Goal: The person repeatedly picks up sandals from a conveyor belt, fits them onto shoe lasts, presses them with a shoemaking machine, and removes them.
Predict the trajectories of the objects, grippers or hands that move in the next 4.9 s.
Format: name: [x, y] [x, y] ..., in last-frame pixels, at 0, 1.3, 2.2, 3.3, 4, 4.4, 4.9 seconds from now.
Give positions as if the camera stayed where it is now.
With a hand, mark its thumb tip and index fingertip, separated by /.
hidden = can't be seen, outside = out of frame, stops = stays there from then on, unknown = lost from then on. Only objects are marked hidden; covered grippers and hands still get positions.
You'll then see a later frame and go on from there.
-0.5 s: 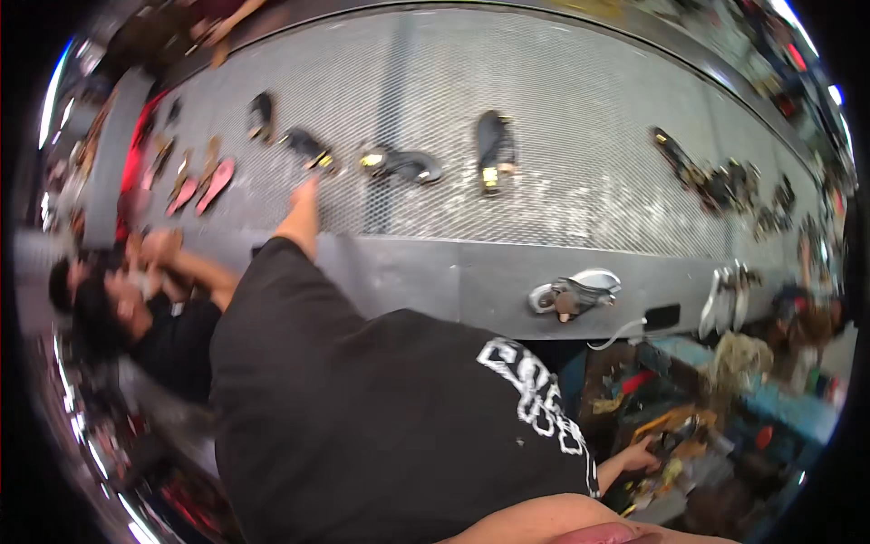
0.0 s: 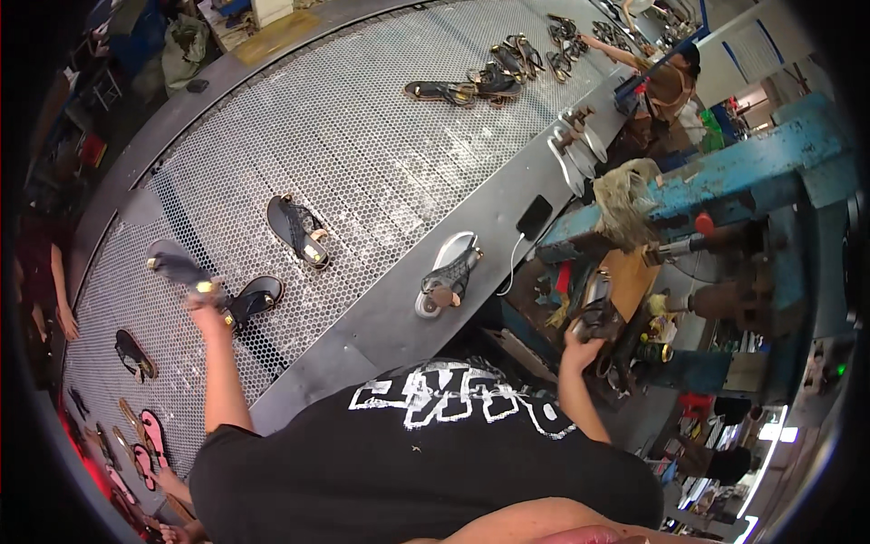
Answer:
black sandal with gold trim: [186, 271] [463, 121] stops
black sandal with gold trim: [254, 299] [254, 299] [260, 298] [600, 389] [608, 284] [628, 288] [606, 304]
black sandal with gold trim: [298, 228] [298, 228] [298, 228] [298, 228] [298, 228] [298, 228] [414, 212]
black sandal with gold trim: [451, 277] [451, 277] [457, 265] [423, 122] stops
black sandal with gold trim: [594, 306] [622, 283] [623, 294] [632, 295] [454, 303] [439, 307] [439, 307]
silver metal shoe last: [447, 275] [447, 275] [453, 269] [619, 396] [620, 292] [632, 295] [607, 309]
silver metal shoe last: [593, 307] [622, 281] [622, 296] [630, 299] [452, 309] [437, 313] [437, 313]
left hand: [213, 290]/[208, 286] [458, 314]/[460, 296] [267, 339]/[265, 331] [600, 334]/[613, 298] [442, 343]/[443, 313] [365, 272]/[381, 246] [394, 216]/[380, 151]
right hand: [571, 328]/[600, 324] [595, 302]/[619, 306] [435, 310]/[458, 279] [581, 410]/[608, 399] [588, 310]/[609, 305] [609, 306]/[626, 309] [581, 325]/[608, 318]

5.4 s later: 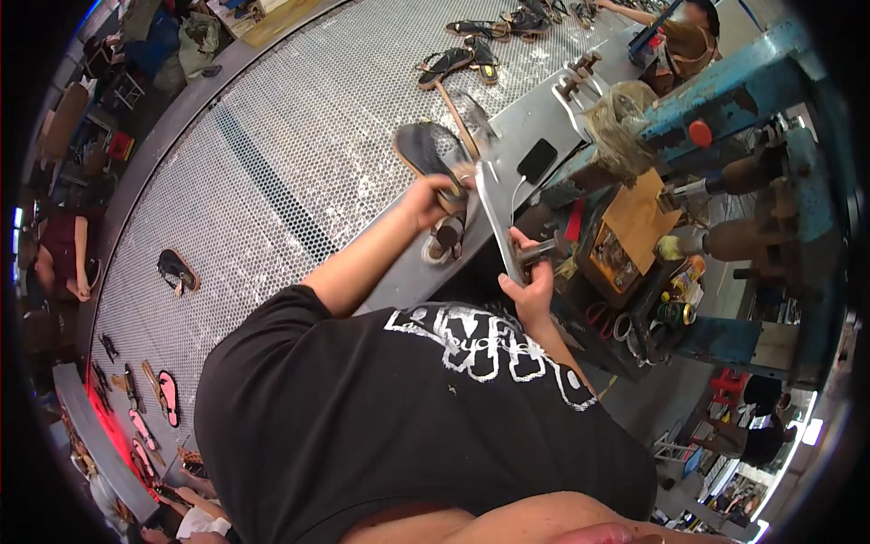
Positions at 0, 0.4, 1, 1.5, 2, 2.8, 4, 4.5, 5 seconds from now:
black sandal with gold trim: [466, 120] [424, 78] stops
black sandal with gold trim: [432, 159] [568, 230] [650, 228] [652, 231] [634, 234] [634, 234] [650, 228] [564, 243] [440, 233]
black sandal with gold trim: [177, 271] [177, 271] [177, 271] [177, 271] [187, 225] [204, 209] [651, 339] [658, 249] [659, 234]
black sandal with gold trim: [447, 231] [447, 231] [447, 231] [447, 231] [452, 221] [485, 222] [336, 88] stops
silver metal shoe last: [504, 228] [572, 245] [649, 228] [650, 233] [633, 235] [633, 235] [649, 232] [560, 243] [432, 232]
silver metal shoe last: [444, 237] [444, 237] [444, 237] [444, 237] [452, 225] [487, 223] [627, 339] [634, 248] [658, 233]
left hand: [453, 180]/[469, 179] [558, 262]/[562, 256] [513, 260]/[517, 252] [253, 260]/[234, 264] [209, 235]/[193, 248] [233, 224]/[232, 221] [615, 274]/[629, 227] [512, 293]/[531, 264] [428, 287]/[428, 245]
right hand: [504, 277]/[520, 239] [537, 300]/[567, 275] [621, 246]/[640, 248] [631, 241]/[652, 251] [422, 275]/[465, 250] [480, 264]/[499, 242] [582, 361]/[619, 353] [604, 267]/[628, 265] [636, 244]/[657, 253]

